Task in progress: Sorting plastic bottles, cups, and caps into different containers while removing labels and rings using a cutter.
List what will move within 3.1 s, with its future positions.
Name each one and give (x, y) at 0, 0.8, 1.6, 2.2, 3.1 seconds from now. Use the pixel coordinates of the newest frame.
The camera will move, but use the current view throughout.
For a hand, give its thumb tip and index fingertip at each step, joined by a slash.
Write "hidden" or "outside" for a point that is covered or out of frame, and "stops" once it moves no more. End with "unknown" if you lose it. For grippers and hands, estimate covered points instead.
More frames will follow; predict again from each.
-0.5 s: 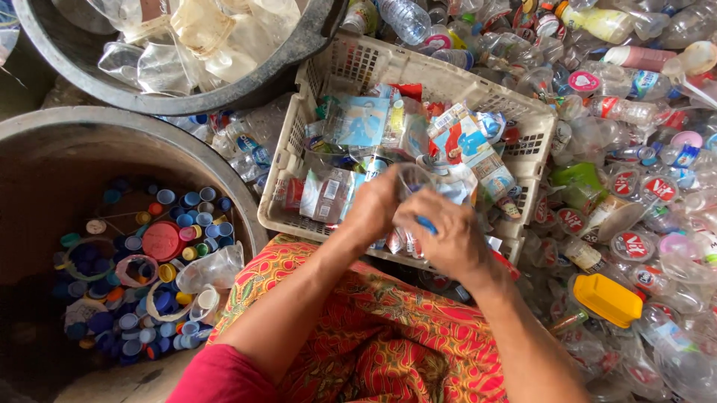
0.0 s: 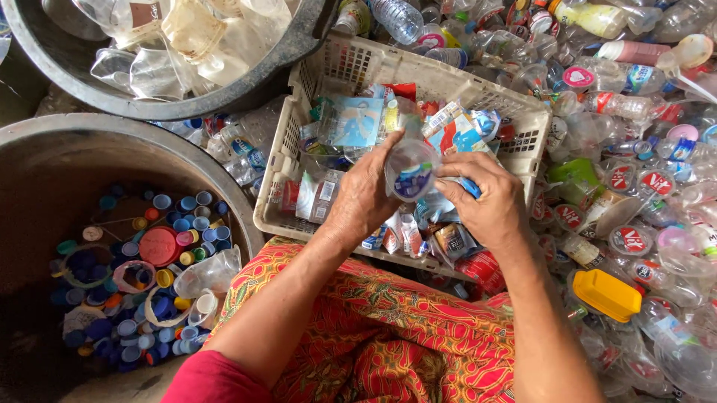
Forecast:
clear plastic cup: (410, 170) (419, 185) (431, 181) (434, 177) (236, 42)
blue utility cutter: (468, 187) (450, 194) (485, 187) (503, 181) (305, 88)
blue printed cup lid with rim: (412, 179) (421, 192) (472, 152) (485, 150) hidden
left hand: (405, 192)/(402, 127) (420, 211)/(415, 138) (427, 205)/(420, 201) (420, 207)/(421, 203) (253, 67)/(233, 37)
right hand: (440, 178)/(439, 172) (416, 207)/(418, 191) (472, 151)/(477, 150) (490, 154)/(506, 145) (270, 51)/(278, 33)

